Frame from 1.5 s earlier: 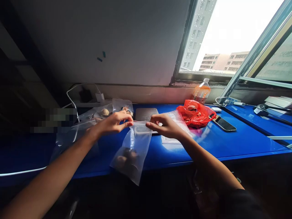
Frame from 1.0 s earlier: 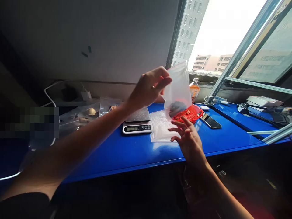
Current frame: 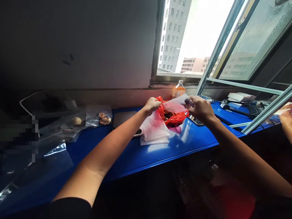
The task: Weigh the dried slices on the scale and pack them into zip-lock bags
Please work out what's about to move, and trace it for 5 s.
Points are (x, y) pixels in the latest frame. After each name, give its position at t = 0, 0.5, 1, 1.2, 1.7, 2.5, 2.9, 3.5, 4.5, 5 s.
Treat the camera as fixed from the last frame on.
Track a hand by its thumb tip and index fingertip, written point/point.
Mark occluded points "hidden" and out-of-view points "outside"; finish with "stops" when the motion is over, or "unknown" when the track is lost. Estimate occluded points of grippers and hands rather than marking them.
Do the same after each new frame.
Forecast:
clear zip-lock bag: (177, 105) (172, 99) (175, 73) (119, 86) (110, 112) (121, 152) (119, 151) (114, 130) (133, 113) (153, 125)
left hand: (162, 106)/(162, 106) (162, 105)/(161, 106) (138, 121)/(138, 121) (112, 105)/(119, 110) (90, 108)/(92, 110) (120, 126)/(119, 128) (120, 125)/(120, 126) (101, 112)/(100, 112) (102, 114)/(101, 114) (99, 121)/(90, 116)
right hand: (186, 105)/(187, 103) (178, 91)/(175, 90) (190, 67)/(184, 65) (140, 86)/(138, 85) (132, 109)/(134, 111) (123, 126)/(118, 122) (124, 127)/(117, 120) (139, 111)/(135, 101) (142, 108)/(143, 109) (152, 110)/(157, 106)

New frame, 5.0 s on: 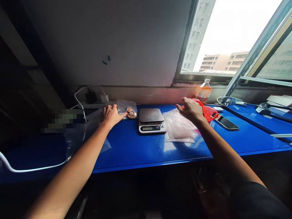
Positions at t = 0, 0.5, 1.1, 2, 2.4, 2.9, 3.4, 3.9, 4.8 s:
clear zip-lock bag: (127, 109) (134, 100) (140, 116) (144, 115) (146, 114) (144, 115) (144, 123) (143, 123) (143, 126)
left hand: (126, 113)/(119, 108) (120, 105)/(121, 98) (129, 112)/(132, 109) (153, 124)/(150, 123) (153, 123)/(150, 119) (154, 123)/(150, 118) (154, 124)/(152, 116) (150, 118)/(148, 113) (151, 123)/(149, 113)
right hand: (176, 106)/(181, 102) (159, 111)/(160, 112) (151, 117)/(150, 114) (148, 118)/(150, 114) (151, 117)/(151, 111) (151, 119)/(151, 113) (152, 120)/(151, 114) (147, 124)/(148, 116) (151, 126)/(147, 116)

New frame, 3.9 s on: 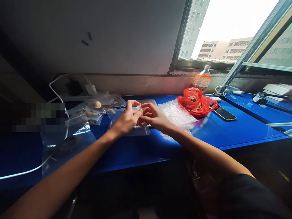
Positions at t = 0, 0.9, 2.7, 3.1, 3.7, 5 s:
clear zip-lock bag: (131, 120) (132, 122) (238, 98) (203, 88) (203, 86) (141, 119)
left hand: (143, 112)/(140, 106) (144, 117)/(142, 106) (209, 101)/(202, 94) (188, 94)/(185, 93) (184, 97)/(181, 96) (121, 105)/(119, 106)
right hand: (139, 118)/(141, 109) (144, 120)/(139, 109) (260, 104)/(262, 105) (209, 86)/(213, 82) (207, 67)/(212, 65) (164, 84)/(158, 91)

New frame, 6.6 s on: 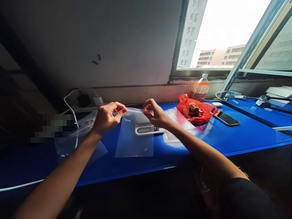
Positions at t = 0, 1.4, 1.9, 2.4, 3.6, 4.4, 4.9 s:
clear zip-lock bag: (136, 133) (177, 120) (176, 122) stops
clear zip-lock bag: (104, 113) (104, 113) (117, 105) (117, 106) (129, 115) (124, 116) (122, 117)
left hand: (128, 110)/(127, 112) (113, 113)/(104, 109) (110, 107)/(102, 99) (110, 103)/(101, 98) (138, 118)/(133, 124) (138, 121)/(134, 129) (133, 121)/(126, 128)
right hand: (145, 113)/(145, 108) (175, 104)/(180, 103) unknown

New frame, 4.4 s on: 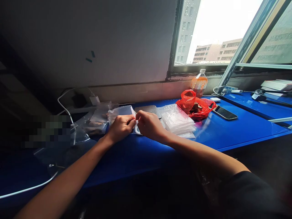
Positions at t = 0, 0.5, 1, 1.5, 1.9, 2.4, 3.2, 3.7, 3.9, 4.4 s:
clear zip-lock bag: (123, 116) (121, 117) (130, 121) (129, 92) (223, 75) (223, 86) (240, 31) (225, 68) (219, 82) (205, 89)
red plastic carrier bag: (196, 106) (196, 106) (196, 106) (196, 106) (196, 106) (200, 106) (199, 88) (204, 95) (203, 95) (200, 94)
left hand: (137, 120)/(134, 128) (132, 120)/(126, 128) (137, 139)/(140, 110) (127, 77)/(112, 44) (173, 87)/(168, 82) (198, 89)/(195, 94) (189, 62)/(185, 64) (190, 83)/(194, 72) (190, 84)/(194, 71) (180, 86)/(184, 78)
right hand: (140, 121)/(137, 122) (135, 122)/(131, 112) (133, 129)/(133, 109) (152, 113)/(144, 116) (239, 96)/(231, 93) (237, 91)/(229, 92) (258, 39)/(242, 46) unknown

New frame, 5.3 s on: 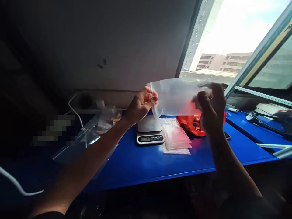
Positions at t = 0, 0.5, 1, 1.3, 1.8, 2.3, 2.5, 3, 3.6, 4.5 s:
clear zip-lock bag: (176, 97) (155, 115) (153, 125) (154, 118) (156, 116) (155, 138) (159, 151) (164, 156) (161, 144) hidden
left hand: (160, 99)/(158, 98) (144, 114)/(142, 115) (142, 121)/(139, 122) (137, 117)/(138, 122) (140, 122)/(142, 129) (137, 128)/(134, 135) (145, 134)/(142, 137) (148, 136)/(144, 139) (144, 135)/(138, 142) (121, 119)/(117, 117)
right hand: (199, 91)/(196, 90) (169, 109)/(168, 107) (167, 111)/(165, 115) (174, 107)/(173, 113) (178, 107)/(174, 113) (168, 113)/(166, 113) (155, 130)/(152, 123) (151, 134)/(146, 132) (161, 122)/(160, 122) unknown

